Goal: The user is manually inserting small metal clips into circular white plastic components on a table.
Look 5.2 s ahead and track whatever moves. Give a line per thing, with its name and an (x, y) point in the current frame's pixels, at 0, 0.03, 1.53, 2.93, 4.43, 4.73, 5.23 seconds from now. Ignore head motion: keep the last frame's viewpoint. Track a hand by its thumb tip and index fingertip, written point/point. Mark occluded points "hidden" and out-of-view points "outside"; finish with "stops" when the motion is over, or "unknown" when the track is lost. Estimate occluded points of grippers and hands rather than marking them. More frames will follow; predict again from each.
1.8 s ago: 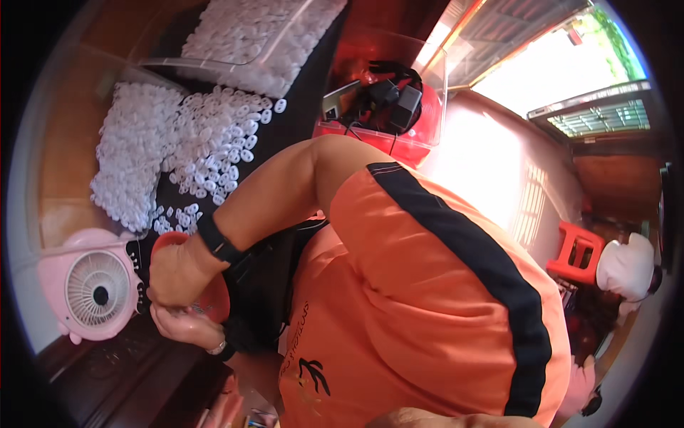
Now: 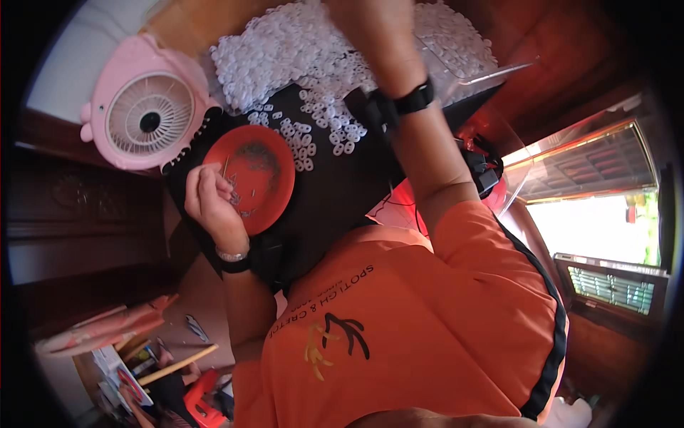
small white plastic component: hidden hidden hidden (225, 164) (205, 165) stops
right hand: (266, 30)/(264, 3) (289, 10)/outside (301, 90)/(292, 85) (221, 157)/(217, 157) (220, 151)/(216, 152) (219, 147)/(218, 151) (217, 158)/(218, 159)

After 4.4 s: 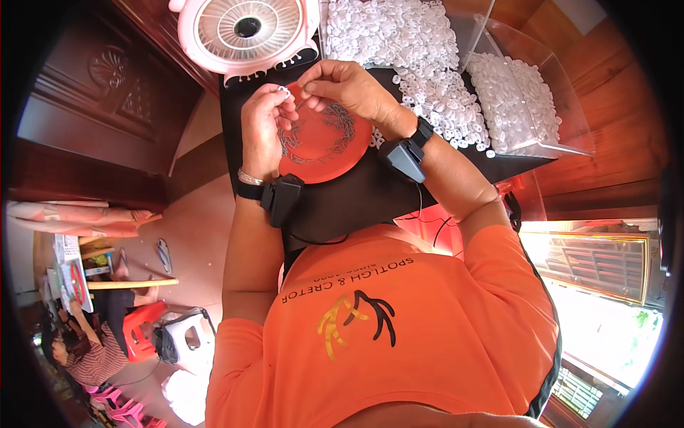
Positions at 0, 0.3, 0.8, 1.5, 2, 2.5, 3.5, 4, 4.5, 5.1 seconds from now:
small white plastic component: (284, 92) (285, 92) (289, 92) (300, 91) (300, 91) (300, 93) (288, 88) (295, 90) stops
white oval plastic cap: hidden hidden hidden hidden hidden hidden hidden (332, 84) (306, 86) (305, 85)
left hand: (280, 92)/(285, 95) (281, 92)/(288, 94) (284, 91)/(292, 96) (297, 91)/(304, 102) (300, 92)/(307, 104) (302, 93)/(307, 107) (289, 91)/(293, 101) (293, 90)/(301, 100) (286, 91)/(296, 96) (291, 93)/(300, 101)
right hand: (307, 86)/(301, 87) (308, 82)/(304, 86) (301, 91)/(300, 93) (304, 85)/(306, 89) (313, 73)/(312, 81) (306, 86)/(307, 90) (398, 78)/(396, 72) (339, 85)/(330, 80) (312, 89)/(302, 83) (311, 79)/(306, 79)

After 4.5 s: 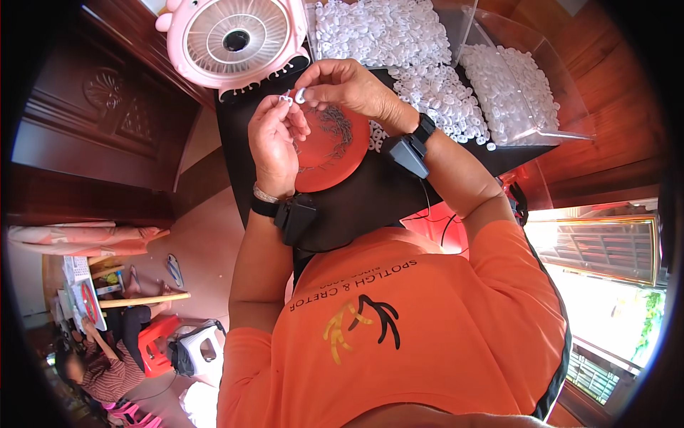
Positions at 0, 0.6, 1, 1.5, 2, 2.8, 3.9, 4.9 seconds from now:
small white plastic component: (285, 100) (289, 101) (289, 101) (285, 101) (294, 102) (292, 101) (301, 110) hidden
white oval plastic cap: (300, 95) (299, 94) (298, 100) (302, 81) (302, 89) (294, 96) (302, 108) hidden
left hand: (281, 102)/(291, 106) (286, 104)/(295, 110) (285, 103)/(297, 107) (284, 103)/(291, 110) (290, 103)/(297, 111) (292, 104)/(300, 110) (289, 103)/(304, 106) (262, 107)/(278, 109)
right hand: (306, 98)/(296, 92) (305, 88)/(299, 88) (302, 96)/(293, 91) (311, 80)/(299, 77) (309, 83)/(298, 82) (303, 100)/(294, 92) (302, 123)/(294, 100) (286, 120)/(290, 112)

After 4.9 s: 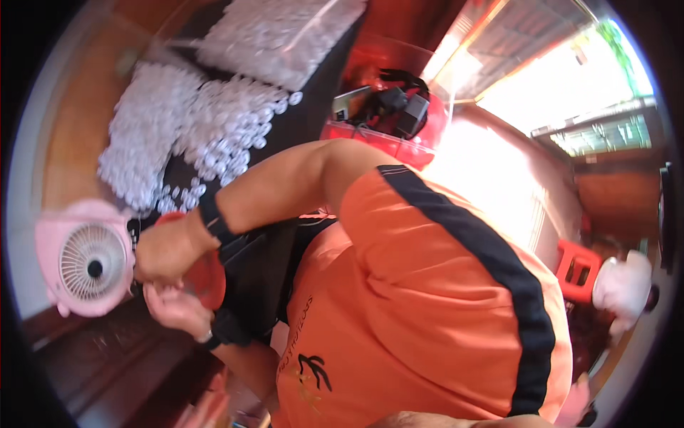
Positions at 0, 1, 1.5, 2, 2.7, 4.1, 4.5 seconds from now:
left hand: (147, 284)/(154, 271) (141, 292)/(153, 288) (144, 281)/(157, 274) (149, 278)/(156, 270) (145, 281)/(154, 269) (140, 271)/(148, 268) (149, 257)/(150, 258)
right hand: (159, 284)/(156, 274) (155, 288)/(150, 277) (164, 282)/(156, 267) (165, 277)/(151, 271) (157, 279)/(141, 275) (163, 188)/(159, 184) (143, 255)/(142, 252)

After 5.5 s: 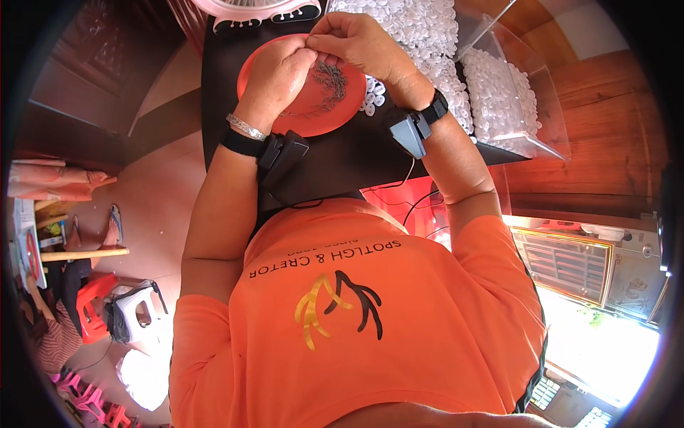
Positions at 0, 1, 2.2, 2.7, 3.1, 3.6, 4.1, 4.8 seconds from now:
small white plastic component: hidden (276, 20) (316, 44) (320, 51) (321, 48) (320, 49) (318, 51) (300, 41)
left hand: (312, 50)/(319, 58) (279, 24)/(287, 42) (314, 43)/(323, 61) (318, 52)/(326, 72) (322, 49)/(323, 69) (320, 50)/(323, 69) (319, 51)/(322, 71) (298, 42)/(303, 61)
right hand: (311, 43)/(311, 44) (306, 110)/(311, 106) (330, 38)/(325, 41) (328, 39)/(324, 47) (331, 35)/(325, 48) (327, 37)/(322, 49) (324, 43)/(321, 51) (367, 68)/(370, 62)

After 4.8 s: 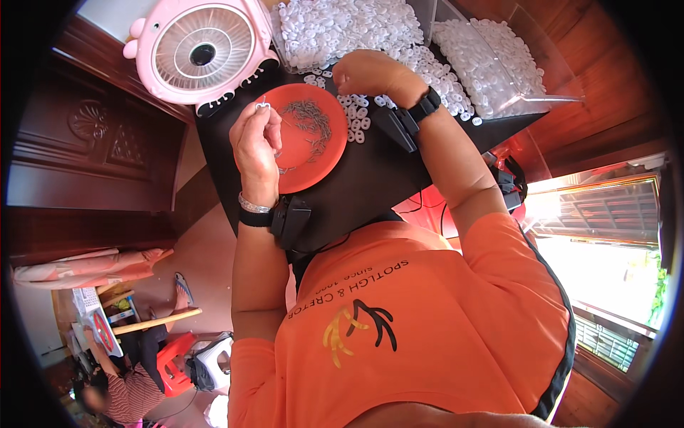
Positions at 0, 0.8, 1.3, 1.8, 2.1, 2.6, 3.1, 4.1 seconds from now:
small white plastic component: (263, 106) (261, 106) (261, 105) (267, 105) (261, 105) (269, 105) (283, 108) (286, 112)
left hand: (262, 108)/(274, 122) (261, 108)/(273, 121) (260, 108)/(271, 123) (261, 107)/(280, 114) (254, 109)/(275, 117) (261, 107)/(278, 116) (281, 111)/(290, 128) (286, 114)/(287, 136)
right hand: (345, 93)/(346, 85) (347, 91)/(343, 85) (337, 78)/(330, 73) (289, 102)/(279, 97) (289, 107)/(275, 101) (287, 92)/(285, 103) (288, 89)/(295, 102) (290, 94)/(300, 103)

